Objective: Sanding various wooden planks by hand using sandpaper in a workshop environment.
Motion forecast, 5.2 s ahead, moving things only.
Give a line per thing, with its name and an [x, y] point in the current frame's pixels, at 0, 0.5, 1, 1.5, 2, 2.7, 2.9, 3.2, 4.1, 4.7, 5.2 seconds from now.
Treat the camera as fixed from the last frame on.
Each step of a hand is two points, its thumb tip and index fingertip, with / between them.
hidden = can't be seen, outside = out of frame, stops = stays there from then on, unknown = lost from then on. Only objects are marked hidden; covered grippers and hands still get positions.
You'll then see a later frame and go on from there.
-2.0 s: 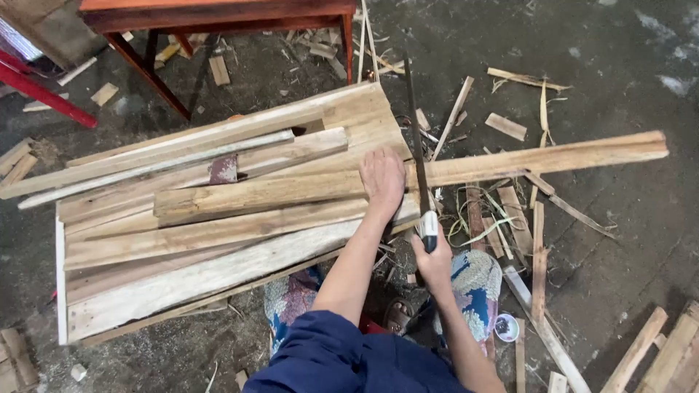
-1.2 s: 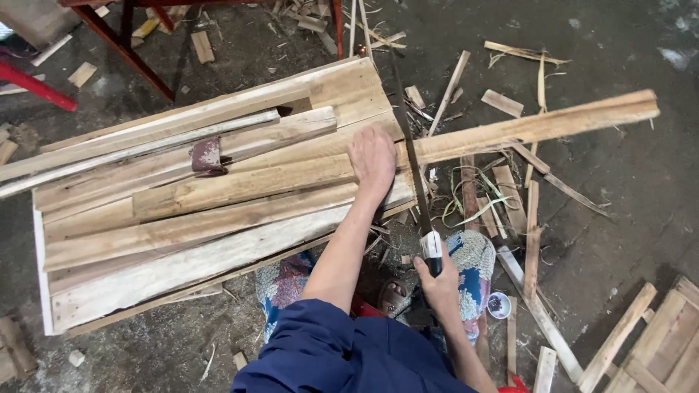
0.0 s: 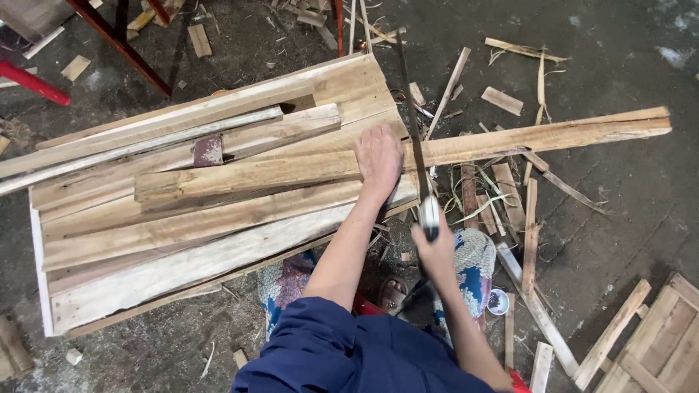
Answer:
hand saw with black and white handle: [416, 140] [414, 136] [419, 146] [417, 145] [417, 147] [415, 145] [414, 143] [413, 133] [418, 159] [403, 158] [410, 163]
reddish-brown sandpaper piece: [208, 151] [208, 151] [208, 151] [207, 150] [261, 133] [373, 122] [383, 127] [381, 127] [363, 136] [177, 186] [51, 181]
left hand: [393, 135]/[390, 138] [393, 136]/[390, 138] [384, 129]/[378, 133] [213, 154]/[193, 152] [262, 131]/[251, 121] [385, 132]/[384, 127] [395, 136]/[390, 139] [389, 134]/[386, 140] [365, 141]/[364, 126] [178, 176]/[132, 168] [29, 170]/outside
right hand: [413, 226]/[429, 201] [409, 220]/[430, 192] [414, 240]/[432, 215] [408, 242]/[429, 216] [412, 239]/[429, 215] [411, 241]/[427, 215] [408, 236]/[425, 211] [410, 217]/[428, 192] [413, 255]/[433, 226] [405, 257]/[421, 229] [407, 264]/[420, 238]

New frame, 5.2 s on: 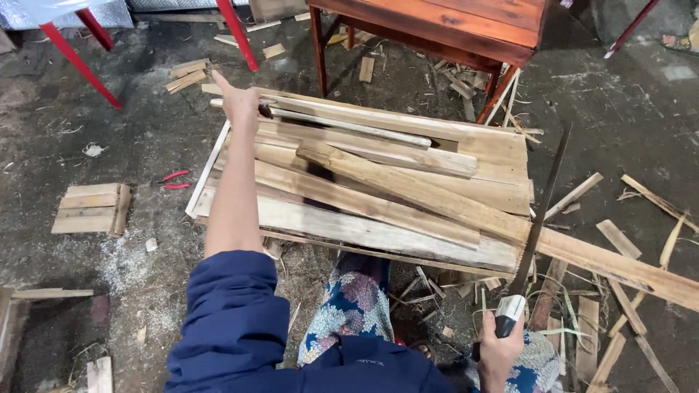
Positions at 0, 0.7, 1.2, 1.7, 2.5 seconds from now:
reddish-brown sandpaper piece: [263, 110] [258, 106] [330, 77] [373, 121] [398, 126]
left hand: [255, 97]/[211, 73] [253, 97]/[214, 70] [326, 67]/[277, 23] [374, 114]/[355, 89] [390, 117]/[374, 98]
right hand: [489, 316]/[512, 301] [491, 319]/[516, 306] [491, 320]/[515, 307] [485, 317]/[502, 308] [487, 318]/[495, 315]

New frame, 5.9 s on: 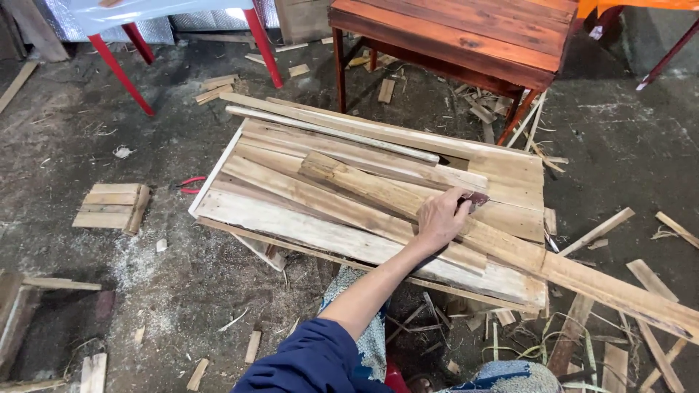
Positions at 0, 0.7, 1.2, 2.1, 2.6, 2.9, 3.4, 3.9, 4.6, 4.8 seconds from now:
long thick wooden plank: [531, 259] [531, 259] [531, 259] [531, 259] [531, 259] [531, 259] [531, 259] [544, 252] [491, 203] [493, 204]
reddish-brown sandpaper piece: [473, 201] [503, 231] [517, 319] [505, 315] [496, 324] [504, 335] [538, 322] [539, 310] [552, 352] [538, 341]
short flat wooden plank: [349, 213] [349, 213] [349, 213] [349, 213] [349, 213] [349, 213] [349, 213] [349, 213] [334, 222] [336, 223]
left hand: [466, 205]/[467, 197] [497, 232]/[509, 230] [472, 275]/[487, 254] [495, 322]/[491, 307] [490, 308]/[480, 321] [500, 327]/[500, 309] [498, 261]/[494, 250] [471, 231]/[464, 199] [428, 199]/[414, 174] [416, 201]/[411, 176]

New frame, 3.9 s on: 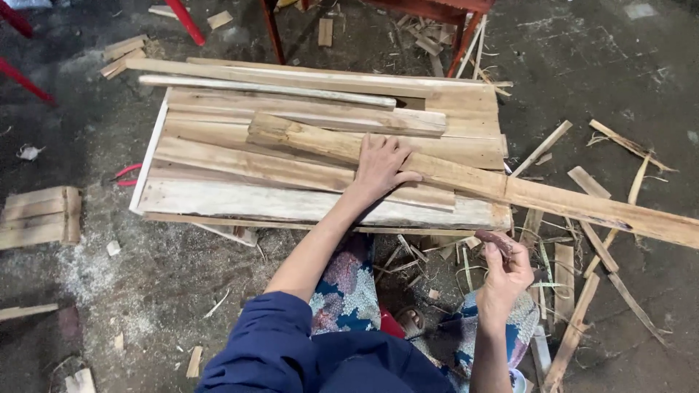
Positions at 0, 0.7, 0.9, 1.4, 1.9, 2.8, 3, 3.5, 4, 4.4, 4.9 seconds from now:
long thick wooden plank: [494, 186] [436, 148] stops
reddish-brown sandpaper piece: [495, 242] [510, 276] [497, 269] [494, 269] [503, 278] [502, 279] [501, 279] [494, 282] [489, 284] stops
short flat wooden plank: [305, 174] [286, 197] [289, 197] [286, 194] [285, 193] [282, 188] [283, 189] [284, 190] [284, 190] [283, 190] [283, 195]
left hand: [424, 179]/[413, 148] [378, 155]/[360, 130] [367, 159]/[357, 133] [309, 215]/[302, 171] [306, 204]/[298, 173] [302, 199]/[298, 173] [302, 198]/[298, 173] [304, 199]/[297, 174] [303, 199]/[297, 174] [298, 199]/[292, 173] [303, 208]/[297, 170]
right hand: [488, 245]/[496, 236] [507, 279]/[512, 274] [494, 273]/[499, 268] [494, 275]/[501, 271] [499, 278]/[506, 275] [499, 280]/[506, 278] [499, 280]/[505, 278] [489, 283]/[494, 279] [485, 285]/[489, 282] stops

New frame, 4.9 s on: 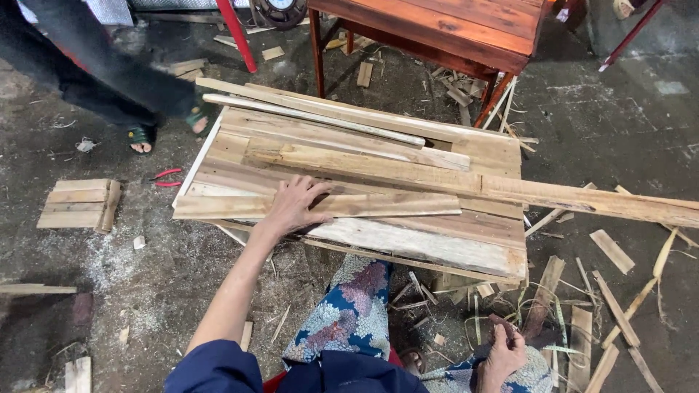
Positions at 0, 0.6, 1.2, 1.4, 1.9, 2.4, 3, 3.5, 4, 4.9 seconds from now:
reddish-brown sandpaper piece: [503, 327] [503, 328] [501, 330] [502, 330] [502, 327] [506, 331] [503, 327] [467, 305] [462, 307] [448, 304]
short flat wooden plank: [317, 206] [318, 206] [316, 207] [315, 211] [312, 206] [308, 200] [407, 219] stops
left hand: [334, 221]/[333, 185] [332, 222]/[331, 190] [331, 222]/[328, 196] [336, 221]/[326, 200] [330, 216]/[331, 199] [327, 220]/[336, 185] [415, 235]/[420, 212] [456, 306]/[469, 292] [456, 315]/[458, 294] [445, 299]/[446, 298]
right hand: [501, 328]/[504, 326] [501, 328]/[504, 327] [500, 329]/[504, 326] [500, 329]/[504, 327] [501, 327]/[504, 325] [510, 329]/[517, 327] [504, 323]/[507, 321] [460, 314]/[464, 299] [464, 316]/[471, 295] [453, 317]/[456, 325]

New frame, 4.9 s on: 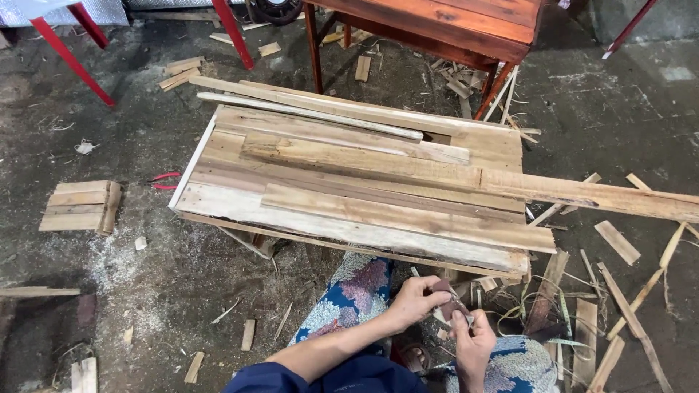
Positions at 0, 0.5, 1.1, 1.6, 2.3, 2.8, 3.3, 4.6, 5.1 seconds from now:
reddish-brown sandpaper piece: [450, 302] [452, 305] [457, 316] [460, 311] [468, 311] [465, 316] [464, 325] [464, 325] [461, 318]
left hand: [447, 298]/[448, 297] [444, 299]/[432, 303] [451, 314]/[453, 306] [456, 314]/[448, 301] [461, 318]/[465, 308] [454, 311]/[454, 303] [458, 317]/[459, 305] [452, 315]/[460, 313] [451, 305]/[454, 307]
right hand: [455, 315]/[458, 323] [470, 315]/[472, 304] [463, 323]/[472, 307] [462, 326]/[464, 322] [470, 326]/[469, 319] [450, 331]/[483, 302] [451, 333]/[468, 315] [460, 329]/[469, 313] [445, 325]/[469, 307]

